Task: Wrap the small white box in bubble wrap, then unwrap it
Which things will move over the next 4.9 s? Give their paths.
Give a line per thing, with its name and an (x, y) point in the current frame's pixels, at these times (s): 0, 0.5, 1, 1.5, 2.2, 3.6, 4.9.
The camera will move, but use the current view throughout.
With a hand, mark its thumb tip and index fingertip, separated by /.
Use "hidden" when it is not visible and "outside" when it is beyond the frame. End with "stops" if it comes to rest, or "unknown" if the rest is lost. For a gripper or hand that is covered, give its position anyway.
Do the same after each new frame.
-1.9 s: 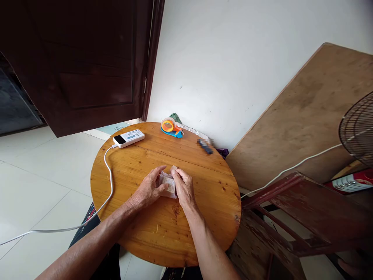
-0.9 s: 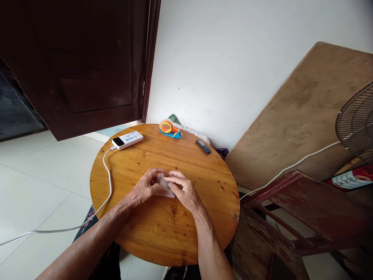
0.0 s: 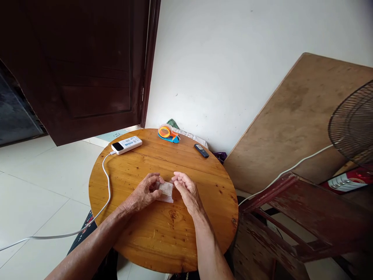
left hand: (159, 192)/(164, 184) (160, 192)/(164, 182) (161, 191)/(163, 174) (160, 192)/(165, 175) (161, 191)/(165, 180) (163, 190)/(167, 184) (161, 189)/(161, 171)
right hand: (175, 180)/(173, 174) (173, 186)/(169, 177) (168, 185)/(164, 185) (171, 172)/(170, 174) (171, 175)/(170, 178) (173, 184)/(170, 181) (167, 196)/(165, 175)

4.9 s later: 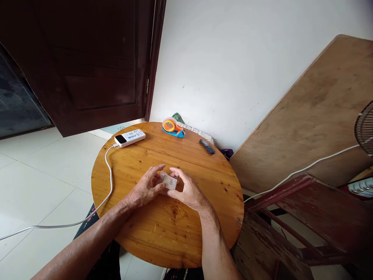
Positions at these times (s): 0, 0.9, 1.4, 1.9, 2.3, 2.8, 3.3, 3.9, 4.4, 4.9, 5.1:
bubble wrap sheet: (168, 183) (168, 185) (168, 185) (170, 186) (172, 187) (172, 188) (168, 197) (165, 199) (169, 182) stops
left hand: (163, 184)/(165, 166) (161, 185)/(163, 168) (162, 185)/(163, 168) (169, 192)/(166, 166) (169, 198)/(171, 169) (169, 198)/(172, 171) (170, 190)/(172, 183) (165, 186)/(174, 174) (154, 171)/(159, 164) (164, 177)/(159, 170) (164, 180)/(160, 173)
right hand: (169, 192)/(168, 170) (175, 185)/(169, 176) (174, 175)/(171, 177) (181, 169)/(178, 170) (187, 165)/(185, 170) (177, 172)/(176, 172) (186, 167)/(186, 167) (170, 175)/(174, 173) (187, 167)/(187, 173) (183, 168)/(183, 173) (179, 172)/(180, 173)

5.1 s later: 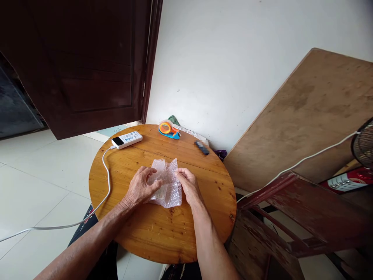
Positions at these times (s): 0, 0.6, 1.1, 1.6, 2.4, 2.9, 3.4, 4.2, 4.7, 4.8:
bubble wrap sheet: (165, 183) (160, 180) (159, 177) (160, 177) (161, 174) (148, 185) (151, 189) (157, 182) stops
small white box: (160, 191) (157, 189) (158, 185) (157, 184) (157, 184) (157, 184) (157, 184) (157, 184) (170, 177) (187, 175)
left hand: (161, 180)/(157, 174) (143, 168)/(139, 173) (144, 167)/(140, 165) (154, 165)/(157, 164) (155, 176)/(157, 166) (150, 221)/(146, 232) (162, 223)/(156, 235) (168, 213)/(170, 210) (170, 215)/(169, 213) (169, 215)/(168, 214)
right hand: (175, 172)/(176, 173) (179, 171)/(179, 174) (180, 172)/(180, 172) (175, 173)/(173, 169) (178, 171)/(177, 165) (178, 170)/(177, 166) (179, 176)/(173, 170) (179, 173)/(175, 166) (172, 179)/(174, 169) (186, 179)/(189, 169)

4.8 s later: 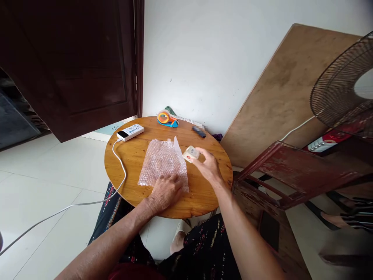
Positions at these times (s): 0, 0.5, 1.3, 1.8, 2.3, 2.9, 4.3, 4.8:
small white box: (191, 154) (203, 162) (203, 162) (203, 162) (203, 162) (203, 162) (204, 163) (174, 156)
left hand: (181, 188)/(179, 188) (180, 188)/(179, 188) (171, 167)/(171, 159) (174, 170)/(170, 161) (177, 173)/(171, 162) (179, 173)/(173, 162) (179, 174)/(172, 163) (178, 175)/(174, 159)
right hand: (190, 158)/(192, 150) (194, 167)/(188, 159) (182, 173)/(173, 168) (185, 171)/(179, 169) (187, 171)/(181, 170) (176, 138)/(171, 137) (198, 161)/(198, 149) (174, 160)/(172, 153)

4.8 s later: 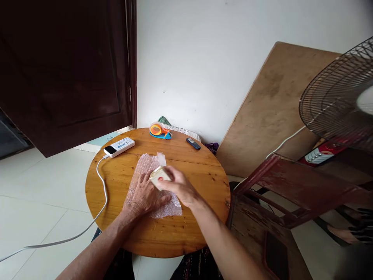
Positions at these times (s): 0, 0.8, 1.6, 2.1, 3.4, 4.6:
bubble wrap sheet: (153, 187) (155, 183) (155, 184) (156, 186) (157, 182) (160, 181)
small white box: (160, 178) (164, 182) (161, 185) (160, 185) (161, 184) (161, 190)
left hand: (168, 195)/(164, 177) (157, 208)/(152, 179) (154, 209)/(151, 183) (142, 213)/(148, 215) (145, 204)/(150, 207) (153, 186)/(155, 187)
right hand: (161, 182)/(160, 172) (165, 190)/(165, 178) (165, 194)/(161, 179) (167, 190)/(164, 176) (164, 190)/(157, 178) (166, 185)/(168, 189)

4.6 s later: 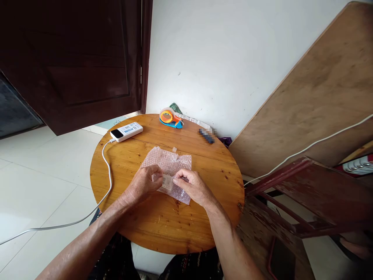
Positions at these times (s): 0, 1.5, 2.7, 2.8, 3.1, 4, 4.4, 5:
left hand: (159, 177)/(162, 178) (153, 175)/(155, 171) (162, 178)/(159, 178) (162, 180)/(162, 179) (158, 188)/(160, 193) (163, 185)/(166, 181) (164, 185)/(166, 183) (166, 186)/(170, 186)
right hand: (174, 179)/(175, 183) (165, 190)/(159, 185) (167, 188)/(160, 177) (169, 188)/(161, 177) (188, 182)/(183, 180) (182, 181)/(187, 167) (177, 179)/(181, 169) (176, 175)/(177, 168)

